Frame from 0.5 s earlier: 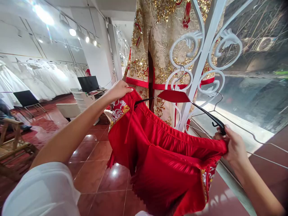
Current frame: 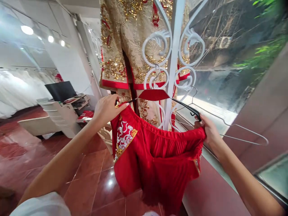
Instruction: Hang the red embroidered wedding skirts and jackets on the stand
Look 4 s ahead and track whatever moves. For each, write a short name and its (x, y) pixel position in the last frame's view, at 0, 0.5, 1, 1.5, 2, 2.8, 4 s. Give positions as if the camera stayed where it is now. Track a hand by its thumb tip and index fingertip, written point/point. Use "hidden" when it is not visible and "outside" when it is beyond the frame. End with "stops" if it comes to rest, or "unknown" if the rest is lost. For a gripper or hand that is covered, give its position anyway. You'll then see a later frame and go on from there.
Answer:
red embroidered skirt: (155, 159) (160, 162) (162, 154) (150, 151) (144, 151) (144, 153) (148, 149)
red and black hanger: (154, 95) (150, 95) (150, 95) (153, 95) (161, 94) (157, 94) (148, 94)
left hand: (127, 105)/(121, 103) (131, 106)/(125, 111) (128, 105)/(123, 107) (120, 108)/(123, 108) (115, 109)/(120, 108) (116, 115)/(117, 110) (188, 109)/(178, 103)
right hand: (200, 112)/(197, 119) (214, 149)/(203, 134) (202, 89)/(204, 84) (180, 105)/(180, 102) (132, 103)/(136, 106) (132, 105)/(129, 103) (196, 110)/(191, 117)

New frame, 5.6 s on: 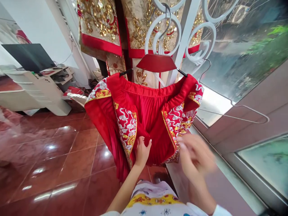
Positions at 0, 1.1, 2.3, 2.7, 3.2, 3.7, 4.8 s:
red embroidered skirt: (144, 123) (146, 115) (144, 115) (142, 119) (146, 122) (145, 123) (147, 119)
left hand: (150, 140)/(146, 139) (149, 144)/(150, 142) (146, 135)/(148, 137) (149, 135)/(151, 136) (145, 112)/(144, 110) (157, 102)/(154, 108) (151, 124)/(151, 129)
right hand: (171, 141)/(164, 137) (151, 144)/(151, 148) (148, 123)/(146, 126) (150, 109)/(147, 115) (156, 116)/(161, 114) (159, 118)/(158, 120) (162, 132)/(166, 142)

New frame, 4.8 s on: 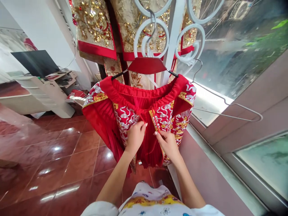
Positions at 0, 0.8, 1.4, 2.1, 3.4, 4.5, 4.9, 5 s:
red embroidered skirt: (142, 120) (144, 120) (142, 116) (140, 114) (141, 121) (144, 129) stops
left hand: (146, 125)/(146, 130) (142, 133)/(144, 129) (147, 130)/(146, 127) (142, 135)/(142, 133) (83, 135)/(70, 135) (129, 109)/(124, 104) (144, 105)/(146, 106) (143, 103)/(142, 102)
right hand: (155, 133)/(160, 143) (146, 137)/(146, 144) (145, 138)/(147, 146) (139, 137)/(142, 145) (145, 134)/(145, 146) (163, 107)/(165, 108) (160, 99)/(160, 102) (164, 98)/(165, 99)

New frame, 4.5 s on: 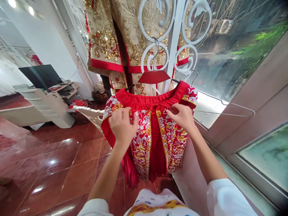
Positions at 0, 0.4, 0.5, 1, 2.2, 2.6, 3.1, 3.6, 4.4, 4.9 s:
red embroidered skirt: (151, 132) (151, 133) (152, 132) (152, 133) (154, 129) (153, 132) (154, 134) (155, 136) (154, 136) (153, 133)
left hand: (137, 114)/(132, 110) (150, 110)/(151, 111) (150, 108)/(149, 107) (136, 117)/(137, 117) (147, 108)/(148, 109) (150, 107)/(150, 101) (150, 106)/(146, 111) (148, 106)/(144, 114) (148, 96)/(144, 103) (125, 97)/(124, 90)
right hand: (167, 111)/(169, 112) (164, 104)/(164, 107) (168, 103)/(169, 104) (172, 115)/(171, 118) (169, 105)/(167, 106) (169, 104)/(170, 106) (170, 107)/(171, 105) (171, 106)/(170, 103) (181, 85)/(178, 97) (198, 94)/(198, 87)

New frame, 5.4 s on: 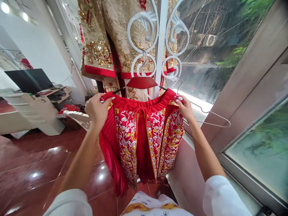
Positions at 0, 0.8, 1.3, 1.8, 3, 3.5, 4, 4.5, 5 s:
red embroidered skirt: (142, 138) (151, 135) (145, 137) (139, 134) (142, 135) (143, 134) (140, 129) (142, 136) (142, 138)
left hand: (112, 97)/(108, 95) (120, 116)/(120, 119) (119, 94)/(118, 101) (120, 87)/(119, 96) (121, 89)/(126, 85) (125, 107)/(121, 107) (124, 69)/(111, 73) (127, 89)/(130, 81) (126, 90)/(127, 93)
right hand: (176, 100)/(174, 99) (186, 93)/(189, 99) (176, 94)/(171, 93) (169, 87)/(168, 93) (156, 83)/(153, 79) (157, 82)/(154, 79) (155, 84)/(152, 81) (167, 89)/(162, 89) (161, 83)/(171, 87)

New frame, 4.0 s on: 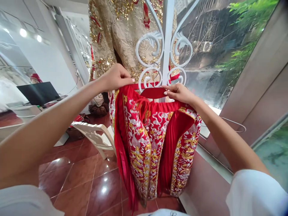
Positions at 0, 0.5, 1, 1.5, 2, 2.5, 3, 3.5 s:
red embroidered skirt: (151, 141) (154, 148) (152, 149) (152, 145) (154, 142) (153, 145) (143, 137) hidden
left hand: (133, 83)/(122, 87) (136, 101)/(138, 93) (134, 101)/(134, 103) (136, 105)/(132, 104) (128, 106)/(128, 103) (126, 126)/(114, 121) (127, 135)/(126, 136) unknown
right hand: (163, 94)/(159, 91) (176, 98)/(170, 98) (168, 93)/(178, 96) (167, 84)/(178, 92) (182, 103)/(181, 97) (189, 122)/(191, 111) (177, 142)/(178, 130) unknown

